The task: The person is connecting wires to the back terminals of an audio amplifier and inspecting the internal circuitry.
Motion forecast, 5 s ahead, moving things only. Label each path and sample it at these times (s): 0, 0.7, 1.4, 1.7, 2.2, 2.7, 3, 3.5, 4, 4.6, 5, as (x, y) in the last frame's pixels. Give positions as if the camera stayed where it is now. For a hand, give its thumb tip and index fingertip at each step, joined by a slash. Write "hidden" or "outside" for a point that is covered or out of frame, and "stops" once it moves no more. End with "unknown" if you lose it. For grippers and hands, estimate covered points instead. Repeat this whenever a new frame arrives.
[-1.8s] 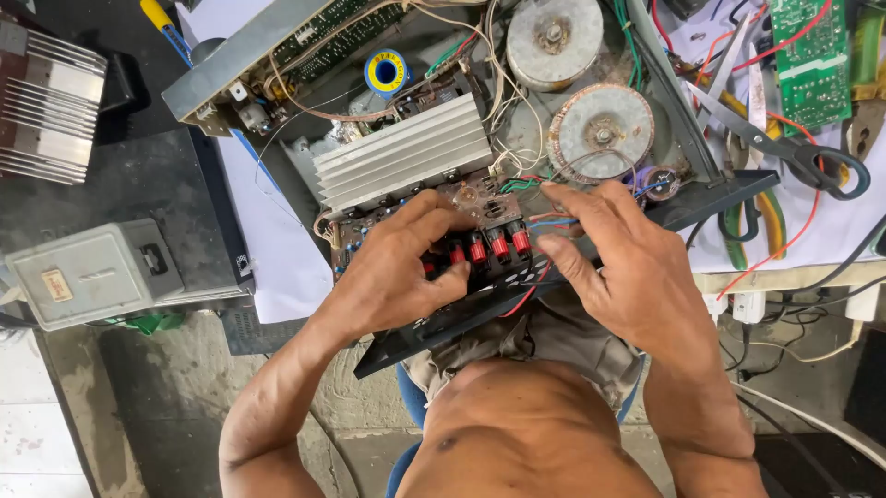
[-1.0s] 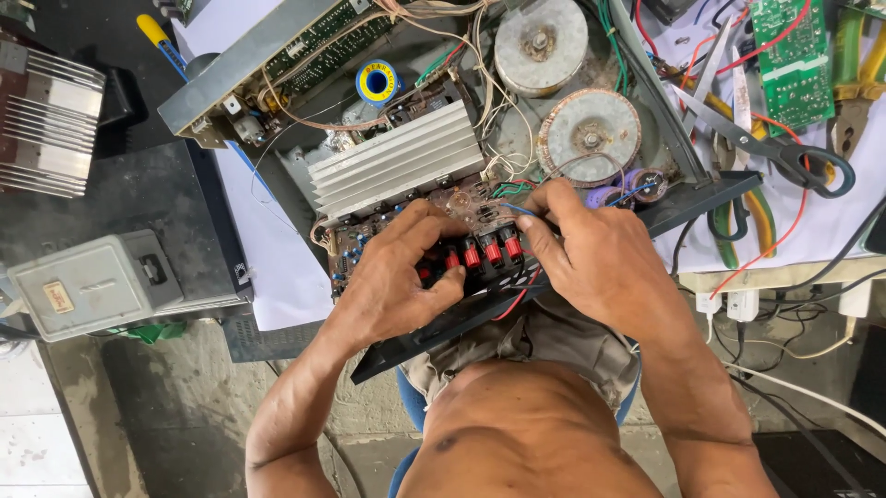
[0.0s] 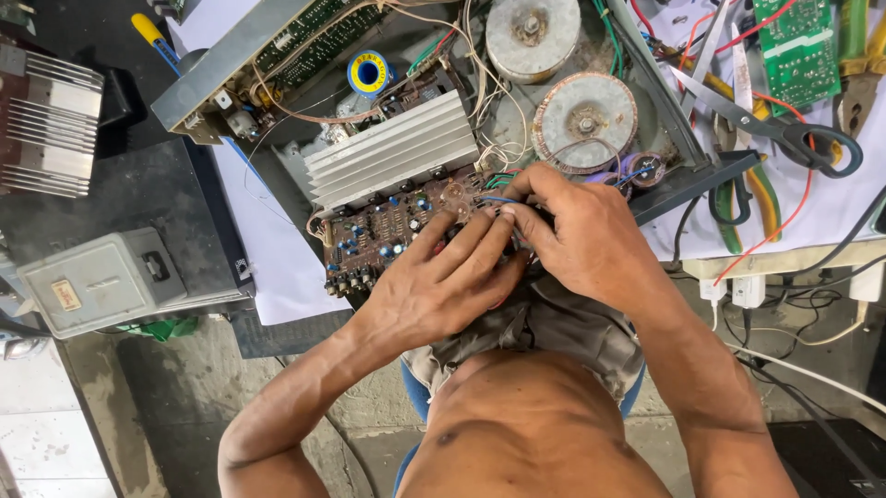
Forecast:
brown circuit board with silver heatsink: (400, 184) (408, 180) (414, 179) (422, 179) stops
dark cable with blue wire end: (498, 199) (499, 199) (554, 211) (543, 229) (537, 233) (533, 236) (531, 238) stops
left hand: (499, 269)/(519, 258) (520, 266)/(504, 259) (512, 256)/(517, 241) (509, 257)/(502, 255) (512, 255)/(516, 250) (515, 261)/(524, 249) (515, 259)/(514, 251) (507, 253)/(511, 254) (509, 257)/(513, 258) (505, 281)/(507, 262) (509, 272)/(517, 257)
right hand: (513, 210)/(516, 196) (510, 209)/(515, 195) (566, 209)/(564, 201) (547, 216)/(554, 226) (542, 217)/(544, 226) (542, 224)/(542, 227) (540, 224)/(538, 227) (538, 226)/(539, 230) (534, 228)/(536, 233) (525, 226)/(537, 232) (534, 224)/(536, 231)

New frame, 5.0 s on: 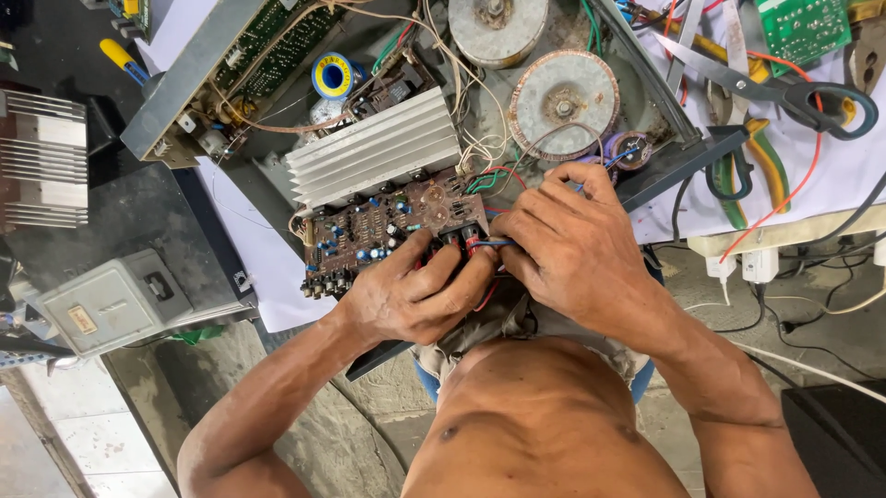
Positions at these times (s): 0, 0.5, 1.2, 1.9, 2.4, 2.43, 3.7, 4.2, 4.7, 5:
right hand: (502, 225)/(503, 233) (499, 223)/(503, 233) (488, 226)/(500, 233) (488, 228)/(497, 237) stops

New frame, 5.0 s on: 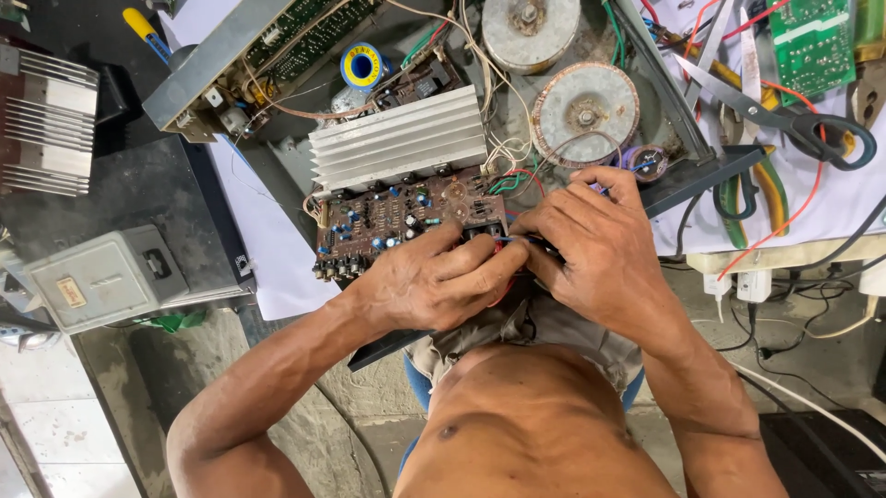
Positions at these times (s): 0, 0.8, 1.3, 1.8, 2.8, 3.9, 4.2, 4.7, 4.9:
dark cable with blue wire end: (526, 239) (536, 242) (533, 240) (534, 239) (521, 237) (536, 246) (542, 233) stops
left hand: (510, 278)/(505, 267) (506, 275)/(511, 260) (507, 276)/(505, 264) (509, 277)/(506, 267) (513, 280)/(516, 256) (491, 260)/(516, 234) (490, 250)/(518, 223) (495, 260)/(517, 225) (499, 265)/(519, 233)
right hand: (509, 227)/(520, 231) (519, 222)/(526, 233) (520, 223)/(525, 232) (510, 227)/(522, 230) (519, 226)/(519, 226) (500, 255)/(530, 284) (509, 259)/(535, 258) (515, 258)/(534, 268) (507, 263)/(537, 252)

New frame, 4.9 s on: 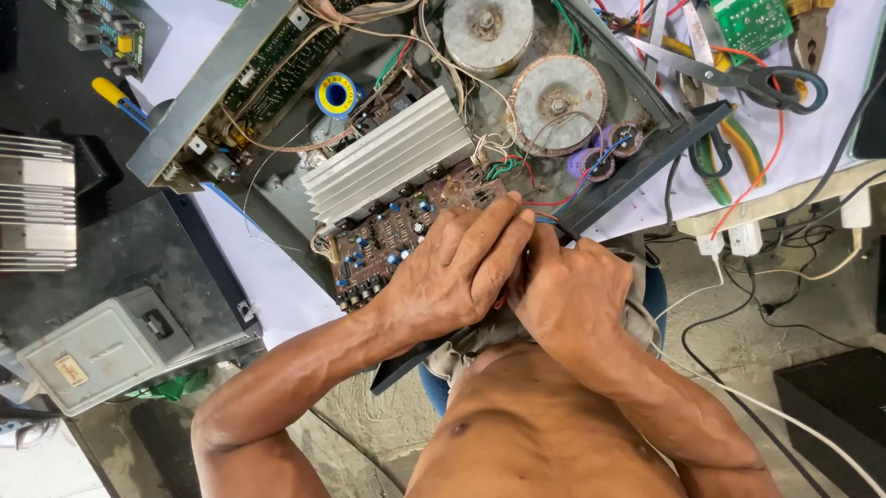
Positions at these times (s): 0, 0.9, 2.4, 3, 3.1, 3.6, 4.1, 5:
dark cable with blue wire end: (545, 219) (534, 230) (515, 214) (519, 219) (519, 221) (517, 220) hidden hidden
left hand: (507, 253)/(522, 217) (493, 247)/(506, 214) (507, 250)/(519, 238) (503, 243)/(505, 244) (507, 248)/(508, 245) (503, 259)/(501, 254) (501, 268)/(499, 261) (497, 257)/(505, 250)
right hand: (511, 255)/(538, 239) (530, 245)/(551, 229) (519, 214)/(521, 211) (524, 220)/(525, 213) (524, 218)/(528, 216) (523, 209)/(523, 219) (510, 203)/(512, 208) (508, 212)/(511, 208)

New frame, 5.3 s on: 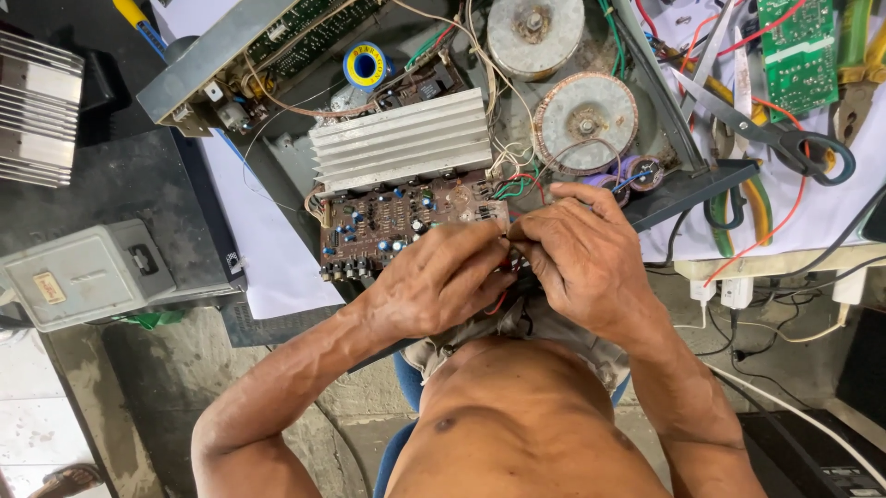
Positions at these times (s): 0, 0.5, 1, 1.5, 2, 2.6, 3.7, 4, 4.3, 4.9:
left hand: (502, 268)/(503, 249) (495, 253)/(508, 225) (508, 243)/(519, 235) (506, 235)/(524, 228) stops
right hand: (514, 233)/(519, 231) (522, 227)/(540, 230) (515, 248)/(530, 243) (496, 259)/(515, 260) (499, 255)/(520, 263) (498, 256)/(519, 265) (503, 249)/(522, 265) (502, 252)/(522, 267) (503, 249)/(521, 266) (497, 252)/(514, 264)

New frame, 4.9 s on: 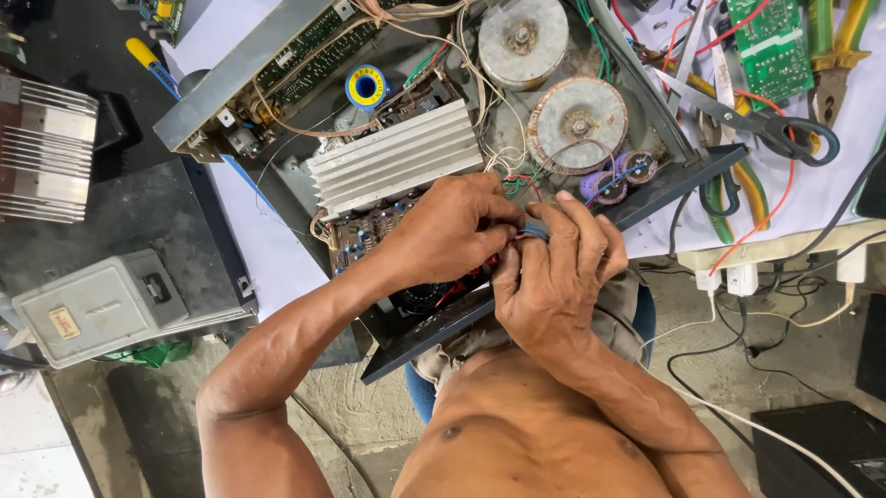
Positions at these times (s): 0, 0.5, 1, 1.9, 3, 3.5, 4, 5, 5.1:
blue and yellow solder spool: (365, 86) (365, 86) (365, 86) (365, 86) (383, 90) (346, 94) (327, 125) (279, 202) (279, 202)
dark cable with blue wire end: (533, 231) (532, 233) (530, 237) (526, 243) (546, 246) stops
black power cord: (673, 224) (673, 224) (673, 224) (673, 224) (673, 224) (673, 224) (677, 239) (721, 266) (710, 270)
left hand: (511, 232)/(531, 222) (510, 232)/(531, 220) (509, 235)/(530, 223) (372, 183)/(345, 147) (401, 103)/(381, 52) (359, 99)/(340, 77) unknown
right hand: (506, 244)/(523, 256) (507, 245)/(523, 257) (507, 246)/(522, 260) (497, 257)/(523, 267) (519, 374)/(521, 371) (626, 363)/(605, 368) (673, 251)/(687, 229) (717, 281)/(721, 271) (706, 290)/(714, 275)

